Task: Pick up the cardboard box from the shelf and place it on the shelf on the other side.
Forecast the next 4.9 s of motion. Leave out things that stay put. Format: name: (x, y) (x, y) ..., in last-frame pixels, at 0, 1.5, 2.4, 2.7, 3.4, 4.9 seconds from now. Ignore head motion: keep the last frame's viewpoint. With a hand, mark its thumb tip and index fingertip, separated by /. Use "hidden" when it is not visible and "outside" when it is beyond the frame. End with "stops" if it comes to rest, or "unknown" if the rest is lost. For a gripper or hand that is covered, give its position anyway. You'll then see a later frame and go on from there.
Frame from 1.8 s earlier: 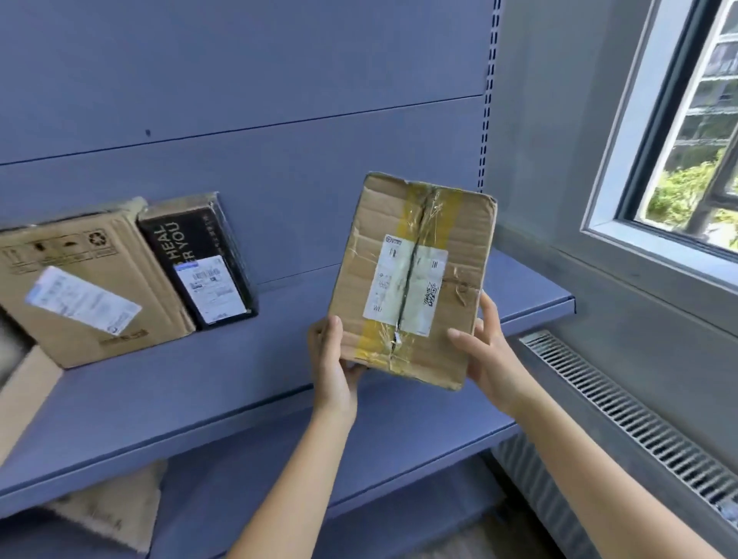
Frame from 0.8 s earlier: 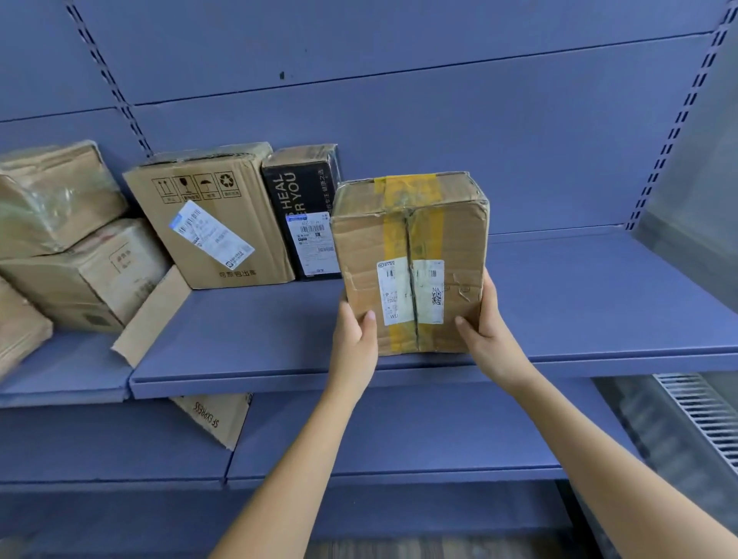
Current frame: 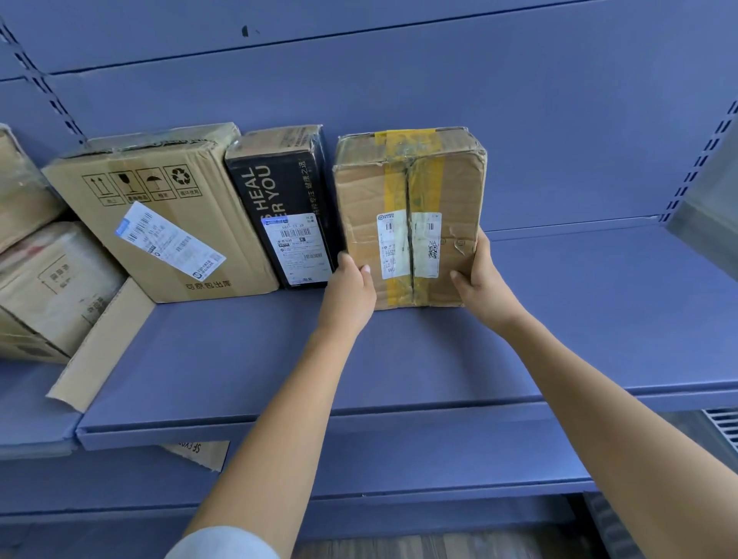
cardboard box with yellow tape: (411, 219) (397, 208) (386, 217) (386, 217) (386, 217) hidden
left hand: (363, 262)/(357, 271) (334, 253)/(333, 261) (347, 269)/(331, 256) (311, 310)/(278, 276) outside outside
right hand: (461, 277)/(463, 220) (444, 257)/(449, 199) (450, 255)/(478, 212) (388, 285)/(398, 249) outside outside

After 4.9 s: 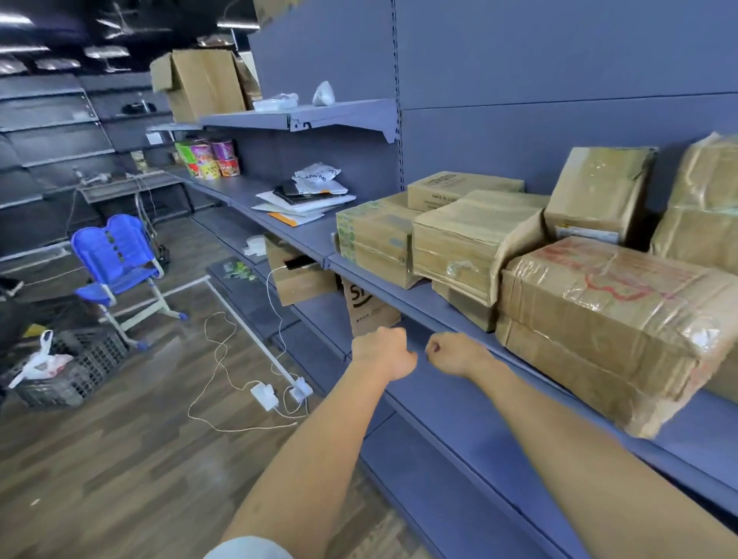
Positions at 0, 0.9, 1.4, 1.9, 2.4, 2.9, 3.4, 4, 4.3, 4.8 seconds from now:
flat printed cardboard box with red-marked label: (465, 188) (465, 188) (465, 188) (465, 188) (454, 191) (467, 197) (455, 163) (468, 145) (453, 157) (451, 124)
left hand: (408, 345)/(396, 344) (393, 279)/(397, 274) (406, 209)/(410, 198) (425, 204)/(433, 177) (405, 192)/(416, 177) (423, 175)/(422, 182) (420, 137)/(411, 145) (389, 118)/(394, 132) (391, 134)/(410, 147) (391, 145)/(416, 142)
right hand: (442, 350)/(438, 363) (423, 340)/(424, 344) (407, 309)/(405, 306) (380, 279)/(380, 274) (397, 197)/(407, 177) (427, 209)/(448, 185) (421, 198)/(447, 142) (455, 129)/(464, 136) (437, 127)/(459, 128) (432, 135)/(453, 123)

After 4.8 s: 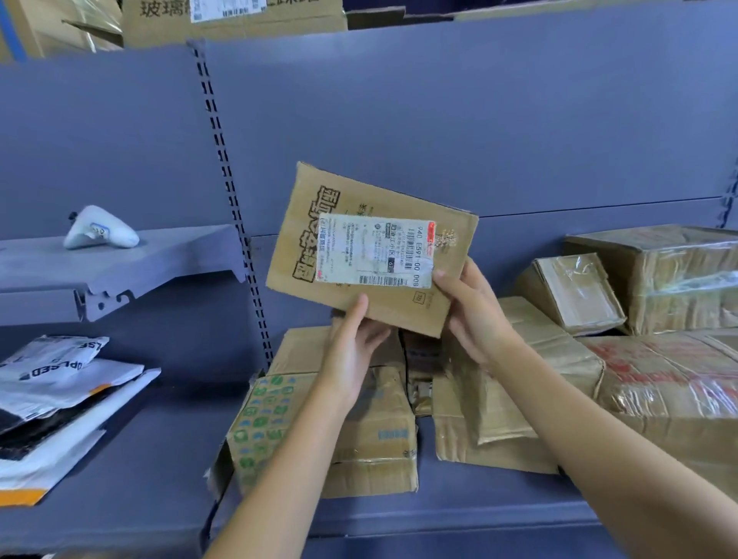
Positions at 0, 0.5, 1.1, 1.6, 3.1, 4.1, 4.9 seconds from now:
flat printed cardboard box with red-marked label: (371, 250) (423, 311) (583, 282) outside hidden outside outside
left hand: (365, 298)/(370, 283) (329, 283)/(361, 285) (471, 291)/(487, 290) outside outside outside outside
right hand: (428, 274)/(429, 254) (487, 273)/(471, 261) (683, 310)/(686, 280) unknown

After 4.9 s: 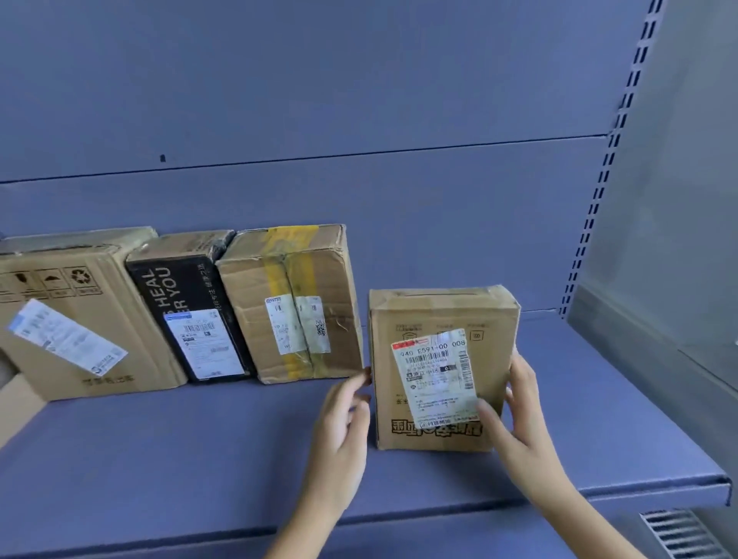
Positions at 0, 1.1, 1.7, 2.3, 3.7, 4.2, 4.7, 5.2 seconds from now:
flat printed cardboard box with red-marked label: (443, 369) (418, 309) (406, 293) stops
left hand: (364, 394)/(374, 372) (370, 344)/(362, 351) (361, 367)/(370, 338) (374, 395)/(368, 356) outside outside outside outside
right hand: (477, 395)/(486, 343) (451, 342)/(454, 306) (436, 323)/(440, 296) (443, 355)/(434, 334) outside outside outside outside

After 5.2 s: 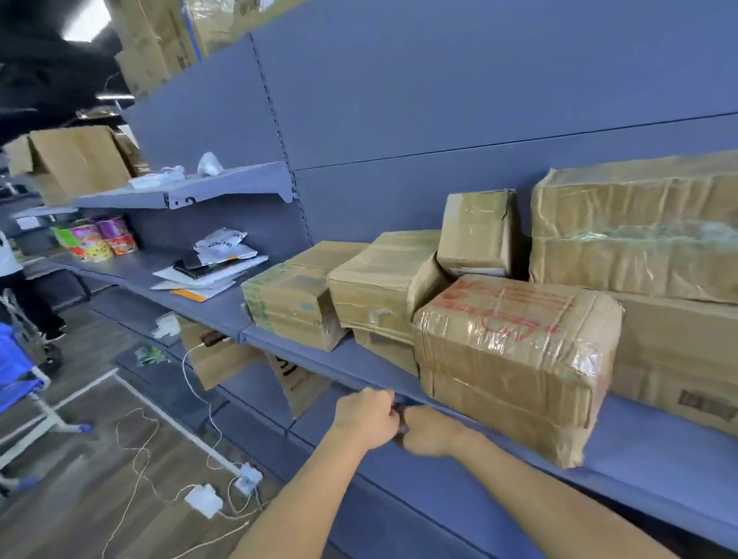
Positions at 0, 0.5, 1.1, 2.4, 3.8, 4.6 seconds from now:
small cardboard box with yellow-marked label: (479, 234) (479, 234) (479, 234) (466, 202) (720, 527) hidden
left hand: (392, 405)/(386, 403) (454, 486)/(453, 478) (491, 535)/(502, 526) (472, 234)/(459, 149) (581, 378)/(666, 383) outside
right hand: (405, 432)/(411, 440) (471, 494)/(475, 510) outside/(563, 550) (457, 342)/(507, 308) unknown

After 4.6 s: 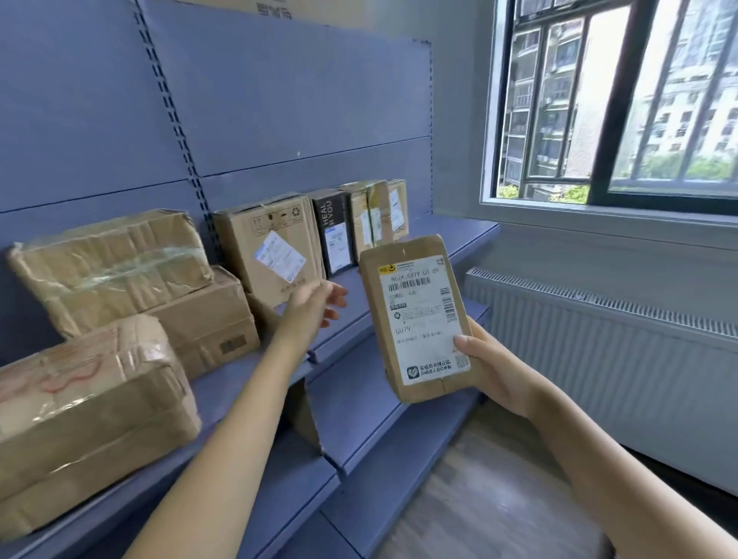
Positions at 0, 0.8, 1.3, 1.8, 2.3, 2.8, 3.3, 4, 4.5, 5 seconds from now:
small cardboard box with yellow-marked label: (417, 318) (488, 249) (487, 219) (476, 202) (450, 209) (427, 205) (419, 205) (424, 202) (424, 202) hidden
left hand: (326, 283)/(346, 296) (447, 247)/(455, 250) (453, 235)/(461, 233) (444, 226)/(453, 220) (437, 218)/(440, 206) (427, 214)/(422, 204) (415, 220)/(414, 221) (414, 223)/(408, 222) (404, 243)/(400, 245) (376, 299)/(369, 302)
right hand: (447, 343)/(429, 315) (504, 257)/(499, 253) (498, 221)/(493, 225) (490, 202)/(476, 207) (463, 224)/(453, 215) (438, 222)/(431, 214) (430, 219)/(425, 212) (440, 208)/(438, 197) (421, 233)/(414, 222) (383, 298)/(365, 294)

